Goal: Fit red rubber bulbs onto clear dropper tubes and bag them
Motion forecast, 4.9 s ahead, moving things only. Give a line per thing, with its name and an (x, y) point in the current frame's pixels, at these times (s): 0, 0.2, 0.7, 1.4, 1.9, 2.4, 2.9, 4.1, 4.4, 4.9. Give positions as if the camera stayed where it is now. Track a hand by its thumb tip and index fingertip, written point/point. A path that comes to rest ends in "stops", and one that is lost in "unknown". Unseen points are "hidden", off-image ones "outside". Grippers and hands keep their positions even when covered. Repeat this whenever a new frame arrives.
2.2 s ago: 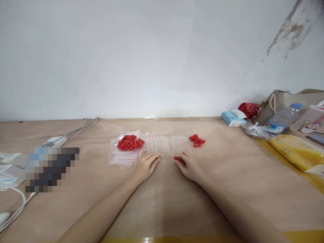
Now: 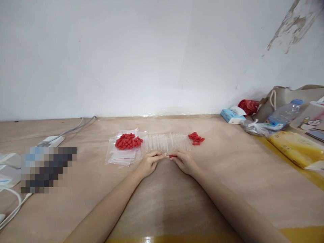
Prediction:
red rubber bulb: (173, 156) (172, 157) (173, 153) (174, 156) (174, 157) (174, 157) (176, 152) (189, 136) stops
clear dropper tube: (164, 156) (164, 157) (164, 153) (165, 156) (165, 157) (165, 157) (166, 155) (193, 143) stops
left hand: (159, 158)/(168, 155) (159, 159)/(169, 156) (160, 155)/(164, 150) (161, 157)/(162, 157) (162, 158)/(163, 158) (161, 157)/(163, 155) (161, 157)/(162, 154) (158, 155)/(159, 149) stops
right hand: (172, 157)/(169, 157) (172, 158)/(168, 158) (172, 155)/(171, 154) (172, 158)/(171, 158) (171, 159)/(171, 159) (172, 160)/(172, 160) (173, 155)/(172, 152) (196, 133)/(196, 134) (195, 137)/(196, 134) (201, 134)/(200, 135)

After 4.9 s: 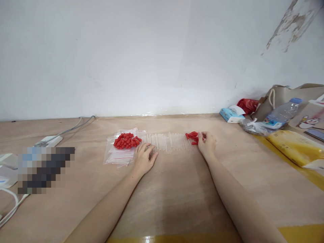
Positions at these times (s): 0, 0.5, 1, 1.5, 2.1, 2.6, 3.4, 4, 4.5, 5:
red rubber bulb: (204, 136) (182, 139) (178, 143) (173, 153) (172, 153) (173, 155) (172, 157) (171, 158) (188, 136) (187, 131)
clear dropper tube: hidden hidden hidden (160, 152) (162, 153) (163, 155) (164, 157) (164, 158) (181, 142) (188, 140)
left hand: (156, 152)/(156, 147) (152, 139)/(148, 140) (152, 138)/(149, 139) (157, 154)/(159, 152) (158, 155)/(161, 153) (157, 156)/(163, 154) (159, 159)/(164, 157) (160, 159)/(165, 157) (160, 155)/(161, 145) (160, 156)/(162, 152)
right hand: (200, 133)/(199, 134) (183, 141)/(184, 142) (179, 146)/(177, 141) (171, 155)/(172, 154) (172, 154)/(170, 153) (172, 155)/(169, 155) (171, 159)/(168, 158) (170, 159)/(166, 158) (191, 132)/(190, 128) (185, 132)/(186, 129)

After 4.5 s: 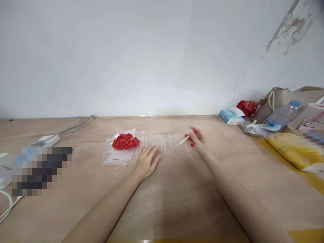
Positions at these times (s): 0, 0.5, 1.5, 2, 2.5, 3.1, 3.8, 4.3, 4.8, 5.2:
red rubber bulb: (188, 137) (186, 132) (183, 137) (184, 136) (184, 136) (178, 137) stops
clear dropper tube: (180, 143) (188, 141) (186, 145) (186, 145) (186, 145) (181, 145) stops
clear dropper tube: hidden hidden hidden hidden hidden hidden (183, 147) (174, 151) stops
left hand: (159, 156)/(160, 146) (159, 157)/(161, 153) (159, 158)/(162, 156) (160, 158)/(161, 156) (157, 156)/(159, 154) (157, 157)/(159, 155) (142, 146)/(141, 144) (136, 141)/(136, 140) (134, 139)/(134, 139) (158, 154)/(159, 151)
right hand: (191, 133)/(190, 129) (185, 133)/(186, 130) (188, 141)/(191, 145) (190, 141)/(191, 146) (186, 141)/(189, 145) (188, 144)/(190, 147) (183, 149)/(180, 144) (181, 154)/(178, 153) stops

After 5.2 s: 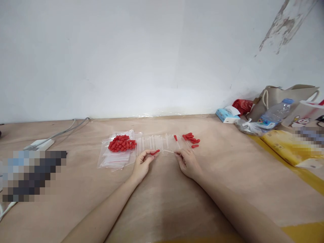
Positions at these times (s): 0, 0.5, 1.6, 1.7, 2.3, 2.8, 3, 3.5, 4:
clear dropper tube: (171, 152) (168, 155) (169, 164) (169, 164) (169, 166) (175, 152) (186, 142) (183, 143) (183, 144)
red rubber bulb: (155, 153) (157, 156) (159, 165) (159, 165) (159, 167) (166, 148) (181, 134) stops
left hand: (154, 156)/(156, 153) (159, 159)/(155, 159) (163, 166)/(164, 166) (163, 167)/(164, 167) (165, 168)/(165, 169) (158, 160)/(156, 149) (159, 160)/(158, 153) (159, 161)/(160, 156) (159, 162)/(160, 159)
right hand: (178, 156)/(174, 155) (175, 158)/(171, 158) (175, 162)/(172, 163) (174, 163)/(173, 165) (173, 165)/(173, 169) (179, 154)/(177, 155) (187, 143)/(186, 142) (184, 142)/(184, 142) (189, 143)/(191, 145)

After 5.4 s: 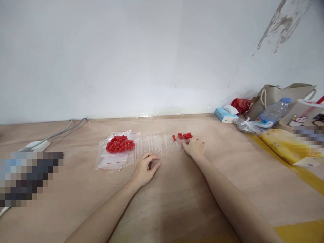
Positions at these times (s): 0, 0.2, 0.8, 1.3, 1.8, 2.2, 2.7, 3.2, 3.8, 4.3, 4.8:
clear dropper tube: hidden hidden hidden (183, 134) (168, 151) (168, 155) (168, 155) (172, 153) (166, 161) (165, 164) (165, 166)
red rubber bulb: hidden hidden hidden hidden hidden hidden hidden (149, 153) (154, 162) (155, 164) (156, 167)
left hand: (158, 164)/(160, 160) (159, 164)/(160, 160) (159, 164)/(160, 160) (158, 162)/(159, 160) (130, 139)/(129, 138) (130, 138)/(130, 139) (131, 138)/(129, 138) (149, 154)/(149, 152) (156, 164)/(159, 163) (156, 165)/(159, 166) (158, 168)/(161, 169)
right hand: (184, 140)/(186, 145) (183, 141)/(186, 146) (184, 142)/(186, 146) (183, 137)/(184, 141) (176, 156)/(171, 152) (176, 158)/(171, 156) (176, 158)/(172, 157) (177, 157)/(173, 155) (171, 163)/(167, 163) (171, 165)/(166, 163) (171, 166)/(168, 167)

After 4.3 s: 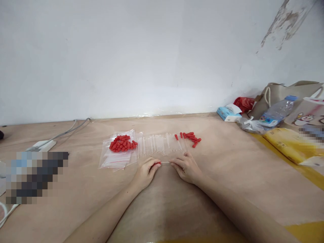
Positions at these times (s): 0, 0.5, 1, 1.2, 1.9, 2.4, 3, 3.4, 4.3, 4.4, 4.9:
clear dropper tube: (168, 163) (168, 165) (167, 166) (167, 167) (167, 166) (167, 166) (186, 142) (185, 142) hidden hidden hidden
red rubber bulb: (158, 163) (159, 166) (159, 167) (159, 167) (158, 167) (157, 166) (185, 134) (185, 133) hidden hidden hidden
clear dropper tube: hidden hidden hidden hidden hidden hidden hidden hidden hidden (185, 136) (173, 150)
left hand: (159, 164)/(162, 165) (161, 167)/(164, 168) (161, 169)/(164, 170) (162, 169)/(164, 170) (160, 169)/(162, 169) (159, 167)/(162, 166) (159, 167)/(162, 164) (159, 168)/(162, 165) (154, 161)/(154, 164) (144, 153)/(142, 159) (136, 142)/(136, 145)
right hand: (173, 164)/(169, 162) (174, 165)/(171, 166) (172, 166)/(172, 170) (172, 166)/(173, 171) (173, 165)/(172, 167) (174, 165)/(171, 165) (188, 139)/(187, 139) (186, 141)/(187, 142) (181, 135)/(185, 142) (183, 137)/(187, 140) (180, 157)/(176, 153)

